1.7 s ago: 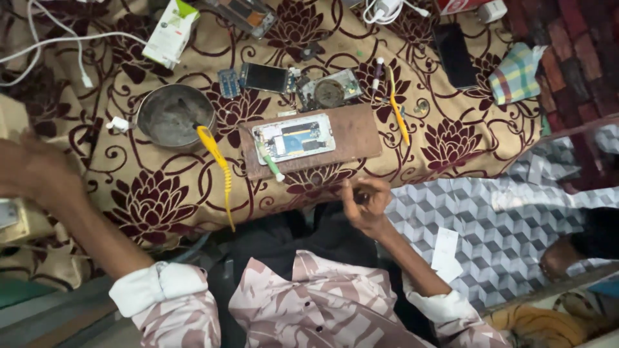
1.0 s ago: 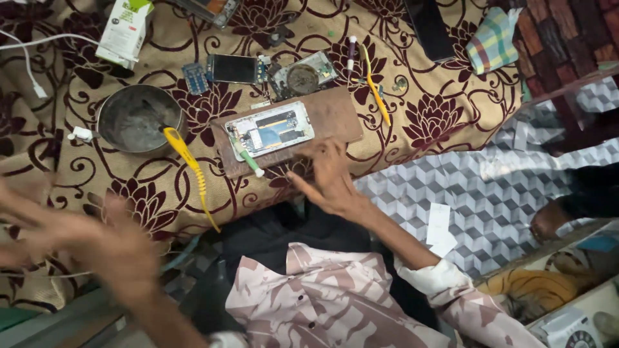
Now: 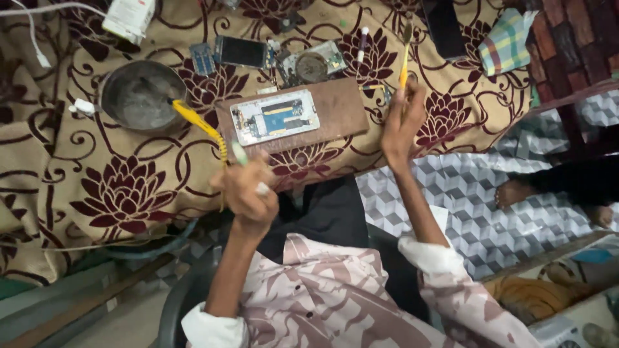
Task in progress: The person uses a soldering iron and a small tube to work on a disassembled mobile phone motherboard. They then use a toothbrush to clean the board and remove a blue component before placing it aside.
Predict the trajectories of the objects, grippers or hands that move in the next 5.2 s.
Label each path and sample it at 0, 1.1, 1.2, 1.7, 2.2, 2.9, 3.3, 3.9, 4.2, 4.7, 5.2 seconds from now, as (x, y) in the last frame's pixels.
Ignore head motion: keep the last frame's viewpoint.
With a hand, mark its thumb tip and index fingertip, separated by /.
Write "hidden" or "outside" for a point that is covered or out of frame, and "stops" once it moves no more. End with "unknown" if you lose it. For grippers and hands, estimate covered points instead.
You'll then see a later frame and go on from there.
yellow toothbrush: (403, 73) (354, 111) (358, 107) (360, 108) (347, 122) (337, 122) (324, 127) (322, 129) (335, 120) (322, 139) (316, 135)
green screwdriver with white cap: (246, 164) (202, 177) (209, 180) (190, 175) (223, 138) (233, 135) (230, 134) (233, 142) (227, 146) (236, 159) (242, 163)
yellow soldering iron: (192, 116) (167, 134) (173, 131) (146, 138) (140, 140) stops
left hand: (267, 176)/(263, 173) (212, 171)/(203, 168) (215, 173)/(204, 170) (196, 177)/(186, 168) (215, 138)/(217, 127) (236, 140)/(233, 124) (231, 141)/(234, 126) (234, 144)/(236, 133) (229, 150)/(231, 140) (243, 155)/(242, 145) (248, 158)/(250, 151)
right hand: (400, 91)/(397, 88) (361, 119)/(357, 123) (364, 117)/(357, 122) (364, 119)/(358, 123) (355, 127)/(347, 134) (340, 134)/(344, 128) (335, 136)/(334, 128) (345, 147)/(334, 131) (347, 133)/(348, 125) (334, 147)/(337, 143) (328, 144)/(331, 147)

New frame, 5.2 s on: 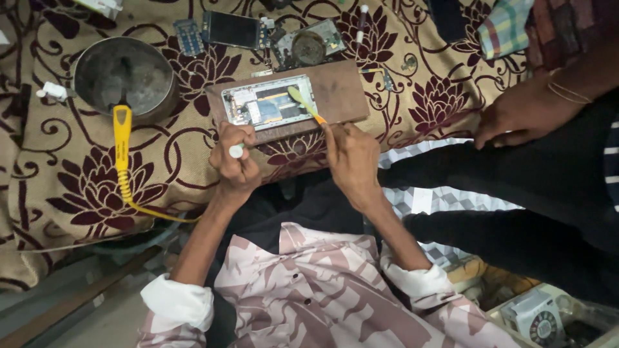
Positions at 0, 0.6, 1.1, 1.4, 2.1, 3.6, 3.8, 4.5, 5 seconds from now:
yellow toothbrush: (318, 118) (311, 130) (320, 121) (314, 122) (299, 126) (277, 142) (303, 139) (319, 125) (310, 119)
green screwdriver with white cap: (239, 149) (238, 146) (244, 148) (234, 145) (237, 143) (227, 141) stops
left hand: (244, 143)/(246, 136) (247, 143)/(248, 133) (251, 143)/(250, 137) (242, 137)/(245, 133) (243, 135)/(247, 132) (230, 133)/(237, 130) stops
right hand: (329, 128)/(331, 131) (322, 137)/(325, 139) (327, 134)/(326, 135) (321, 137)/(320, 136) (309, 144)/(308, 140) (286, 153)/(292, 159) (308, 149)/(310, 153) (324, 137)/(325, 143) (320, 129)/(324, 141)

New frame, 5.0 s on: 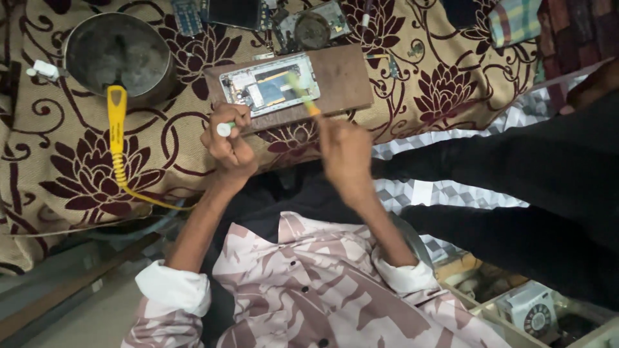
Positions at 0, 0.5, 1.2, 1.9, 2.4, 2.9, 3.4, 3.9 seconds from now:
yellow toothbrush: (312, 108) (316, 111) (282, 125) (296, 104) (310, 117) (373, 85) (349, 100) (331, 67)
green screwdriver with white cap: (228, 127) (228, 127) (228, 125) (227, 122) (224, 118) (270, 77) (273, 85) (283, 104)
blue phone motherboard: (270, 91) (270, 91) (270, 91) (270, 91) (270, 91) (270, 91) (294, 91) (300, 72)
left hand: (233, 120)/(239, 117) (233, 125)/(239, 117) (232, 120)/(238, 116) (231, 116)/(238, 114) (229, 116)/(236, 112) (282, 82)/(270, 76) (271, 93)/(261, 68) (304, 88)/(301, 83)
right hand: (323, 118)/(326, 131) (325, 120)/(329, 127) (297, 133)/(294, 131) (305, 117)/(308, 123) (319, 125)/(324, 137) (374, 103)/(358, 112) (353, 115)/(340, 127) (317, 89)/(317, 86)

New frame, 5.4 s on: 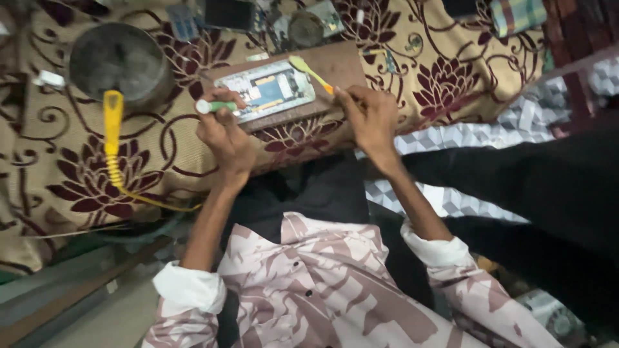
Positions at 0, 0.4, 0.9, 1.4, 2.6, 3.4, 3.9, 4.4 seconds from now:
yellow toothbrush: (327, 87) (318, 106) (314, 113) (311, 120) (311, 109) (309, 111) (308, 108) (308, 106)
green screwdriver with white cap: (219, 106) (215, 114) (228, 123) (228, 127) (204, 124) (208, 126) stops
left hand: (224, 110)/(227, 92) (221, 115)/(223, 95) (227, 120)/(226, 95) (234, 121)/(238, 114) (205, 125)/(210, 106) (210, 125)/(220, 118) stops
right hand: (340, 90)/(340, 97) (332, 111)/(336, 111) (326, 118)/(331, 124) (322, 123)/(330, 134) (322, 113)/(330, 122) (317, 118)/(326, 128) (316, 119)/(324, 128) (321, 125)/(312, 103)

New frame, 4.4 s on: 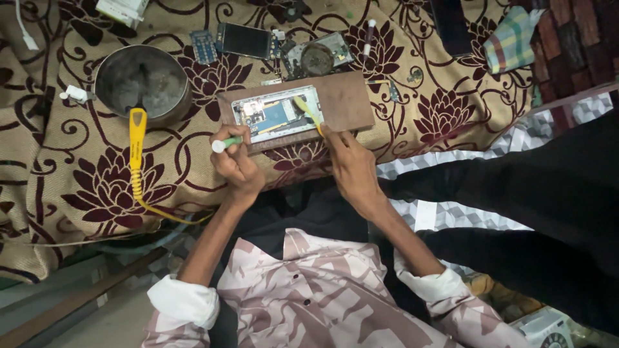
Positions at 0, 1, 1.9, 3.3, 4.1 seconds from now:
left hand: (232, 139)/(238, 132) (246, 131)/(244, 127) (243, 132)/(243, 126) stops
right hand: (331, 145)/(323, 125) (338, 158)/(325, 129) (341, 152)/(329, 128) (336, 160)/(329, 132) (332, 169)/(323, 136)

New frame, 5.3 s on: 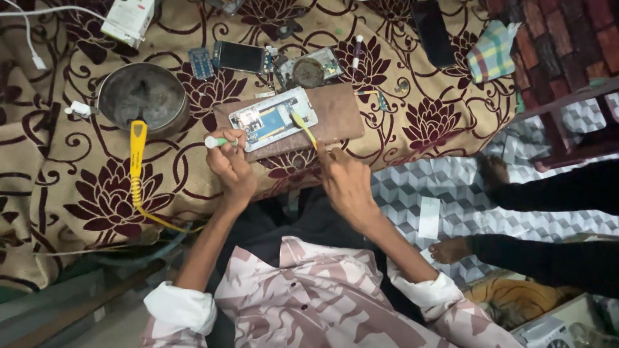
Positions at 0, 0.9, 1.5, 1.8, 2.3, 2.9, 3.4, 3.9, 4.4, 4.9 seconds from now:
yellow toothbrush: (312, 138) (310, 145) (319, 144) (320, 145) (322, 145) (326, 143) (287, 158) (296, 149) (301, 146) (314, 139)
green screwdriver with white cap: (220, 141) (240, 131) (229, 122) (215, 127) hidden hidden hidden hidden hidden hidden
left hand: (224, 144)/(233, 140) (243, 135)/(253, 129) (221, 160)/(244, 131) (243, 150)/(255, 123) (241, 152)/(251, 131) (254, 139)/(252, 134) (258, 144)/(253, 135) (251, 142)/(252, 134) (250, 145)/(252, 137) (249, 144)/(250, 139)
right hand: (324, 168)/(319, 141) (324, 174)/(317, 142) (330, 161)/(325, 150) (330, 160)/(325, 146) (330, 155)/(326, 145) (333, 151)/(331, 154) (299, 164)/(297, 163) (305, 158)/(307, 162) (308, 155)/(309, 156) (321, 148)/(323, 153)

